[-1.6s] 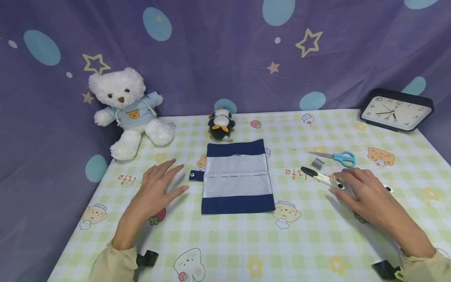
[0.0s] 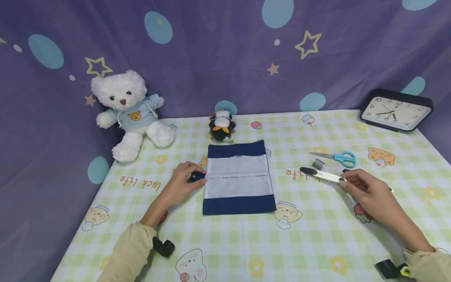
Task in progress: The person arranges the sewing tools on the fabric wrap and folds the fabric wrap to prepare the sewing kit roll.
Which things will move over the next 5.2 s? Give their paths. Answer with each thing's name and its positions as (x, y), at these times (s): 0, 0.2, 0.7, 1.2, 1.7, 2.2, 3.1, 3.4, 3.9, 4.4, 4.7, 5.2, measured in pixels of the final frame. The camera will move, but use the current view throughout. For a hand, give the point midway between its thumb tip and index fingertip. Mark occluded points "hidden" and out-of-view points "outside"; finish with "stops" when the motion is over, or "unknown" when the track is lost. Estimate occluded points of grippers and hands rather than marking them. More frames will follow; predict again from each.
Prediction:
white thread snips with black cap: (323, 175) (323, 173) (321, 171) (317, 170) (306, 165) (291, 158) (266, 156) (261, 155) (255, 156) (249, 157) (246, 158) (242, 158)
right hand: (336, 179) (337, 176) (335, 170) (332, 163) (318, 155) (303, 147) (275, 144) (269, 144) (263, 144) (255, 143) (251, 142) (244, 143)

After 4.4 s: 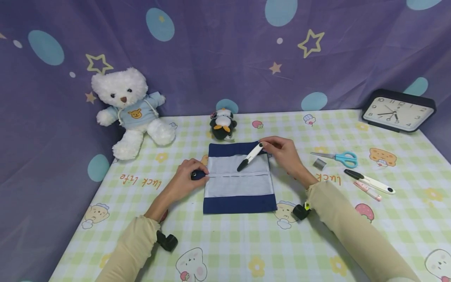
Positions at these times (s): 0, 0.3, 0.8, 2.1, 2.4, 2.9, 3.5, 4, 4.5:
white thread snips with black cap: (250, 157) (247, 157) (243, 158) (236, 168) (236, 171) (235, 173) (234, 177) stops
right hand: (256, 142) (252, 141) (245, 142) (233, 150) (232, 151) (230, 155) (228, 158) stops

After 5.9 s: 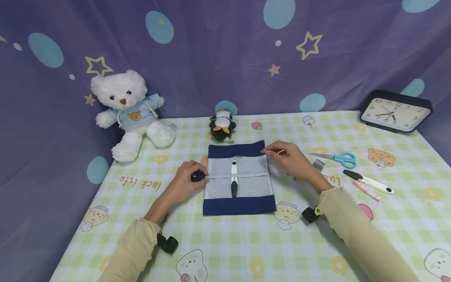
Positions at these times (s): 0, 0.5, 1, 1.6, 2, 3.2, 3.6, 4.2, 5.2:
right hand: (259, 152) (289, 151) (314, 152) (353, 160) (370, 166) (389, 187) (388, 189) (389, 187) (401, 178)

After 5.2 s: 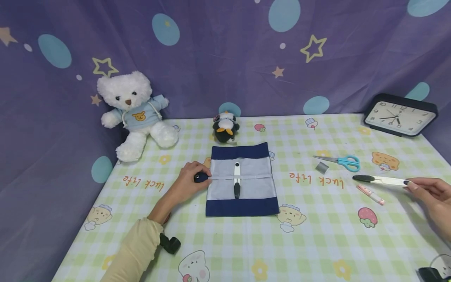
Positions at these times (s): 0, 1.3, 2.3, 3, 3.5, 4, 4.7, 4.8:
white thread snips with black cap: (381, 180) (355, 171) (303, 161) (269, 158) (249, 158) (240, 159) (235, 158) (235, 158)
left hand: (206, 179) (209, 179) (215, 180) (221, 180) stops
right hand: (405, 181) (375, 169) (316, 154) (281, 151) (257, 149) (245, 146) (233, 141) (233, 141)

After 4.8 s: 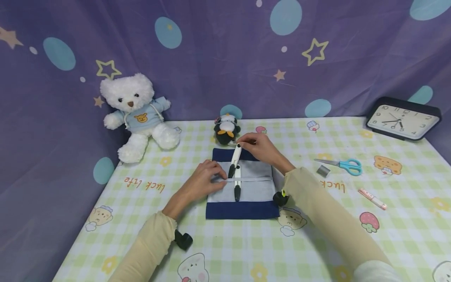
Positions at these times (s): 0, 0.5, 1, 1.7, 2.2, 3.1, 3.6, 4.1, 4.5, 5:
white thread snips with black cap: (235, 161) (233, 162) (233, 165) (232, 167) (232, 168) (230, 172) (230, 175) (230, 176) stops
right hand: (233, 143) (230, 146) (230, 147) (229, 150) (229, 152) (226, 155) (225, 157) (225, 159) stops

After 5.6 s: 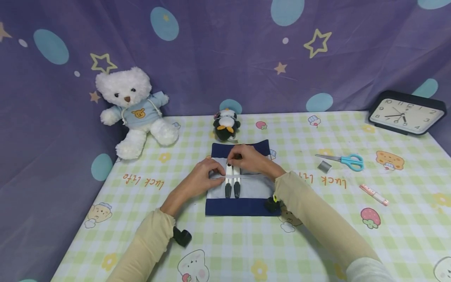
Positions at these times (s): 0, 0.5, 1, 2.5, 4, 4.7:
left hand: (220, 177) (220, 177) (220, 177) (211, 178) (206, 177) (206, 177)
right hand: (223, 162) (222, 164) (221, 162) (279, 150) (359, 155) (354, 156)

